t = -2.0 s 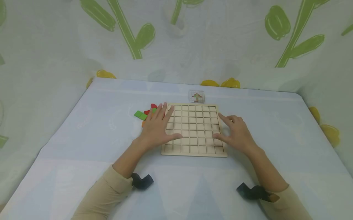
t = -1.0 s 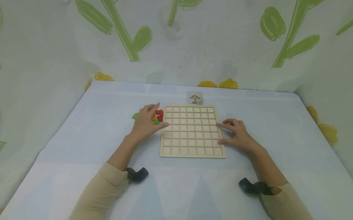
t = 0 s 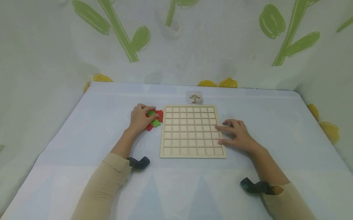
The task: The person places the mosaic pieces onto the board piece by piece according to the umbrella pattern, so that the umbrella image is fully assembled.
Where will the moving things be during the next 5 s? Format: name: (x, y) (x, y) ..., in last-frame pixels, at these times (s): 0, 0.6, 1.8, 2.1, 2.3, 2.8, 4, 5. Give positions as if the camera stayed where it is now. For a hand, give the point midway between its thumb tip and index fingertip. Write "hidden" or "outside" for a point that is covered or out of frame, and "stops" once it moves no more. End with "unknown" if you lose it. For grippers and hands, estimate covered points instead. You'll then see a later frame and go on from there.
red triangle mosaic piece: (157, 112) (157, 112) (158, 111) (157, 111) (159, 110) (167, 112) (187, 114) (193, 116)
left hand: (155, 112) (155, 112) (156, 111) (155, 111) (156, 110) (164, 113) (185, 114) (191, 115)

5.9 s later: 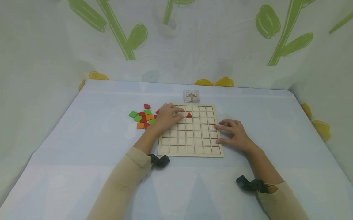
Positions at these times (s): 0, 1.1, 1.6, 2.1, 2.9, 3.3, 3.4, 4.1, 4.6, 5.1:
red quarter-circle mosaic piece: (157, 112) (159, 111) (159, 111) (159, 111) (159, 112) (158, 111) (159, 111) (164, 112) (169, 112) (176, 115)
left hand: (183, 113) (160, 110) (158, 109) (158, 109) (156, 111) (156, 111) (156, 110) (162, 112) (167, 113) (175, 115)

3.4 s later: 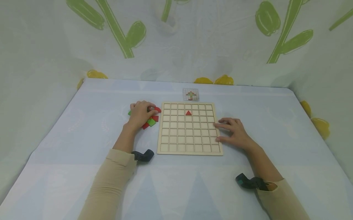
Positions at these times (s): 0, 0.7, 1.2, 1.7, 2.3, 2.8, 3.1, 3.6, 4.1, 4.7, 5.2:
red quarter-circle mosaic piece: (158, 110) (163, 110) (168, 111) (176, 113) (187, 115) (195, 117) stops
left hand: (155, 109) (161, 111) (166, 111) (174, 113) (186, 115) (194, 118) (196, 119) (195, 118) (193, 117) (182, 114) (171, 112)

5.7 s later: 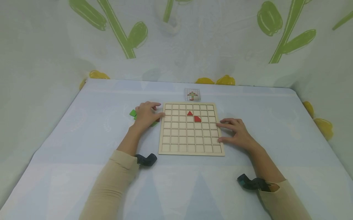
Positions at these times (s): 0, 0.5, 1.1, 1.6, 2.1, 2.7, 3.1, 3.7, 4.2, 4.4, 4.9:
red quarter-circle mosaic piece: (148, 105) (148, 105) (148, 105) (153, 105) (157, 106) (164, 110) (171, 113) (178, 116) (185, 118) (188, 118) (196, 121)
left hand: (161, 109) (151, 105) (146, 104) (150, 105) (154, 106) (162, 110) (169, 114) (177, 116) (184, 118) (187, 119) (195, 121)

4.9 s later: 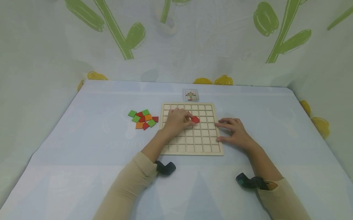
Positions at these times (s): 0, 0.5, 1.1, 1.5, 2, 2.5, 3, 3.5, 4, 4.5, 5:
red quarter-circle mosaic piece: (195, 121) (201, 124) (204, 126) stops
left hand: (194, 121) (201, 124) (204, 125) (203, 125) (202, 125) (195, 125) (185, 122) (173, 120) (164, 118) (156, 118) (156, 116)

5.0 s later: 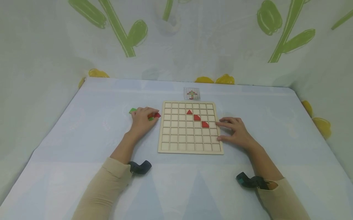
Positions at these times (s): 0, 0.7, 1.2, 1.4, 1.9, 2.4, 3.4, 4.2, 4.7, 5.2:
red quarter-circle mosaic piece: (157, 116) (158, 114) (160, 111) (162, 111) (170, 112) (177, 114) (183, 117) stops
left hand: (157, 114) (158, 114) (160, 111) (163, 111) (171, 113) (179, 113) (184, 117) (174, 114) (158, 111) (146, 115)

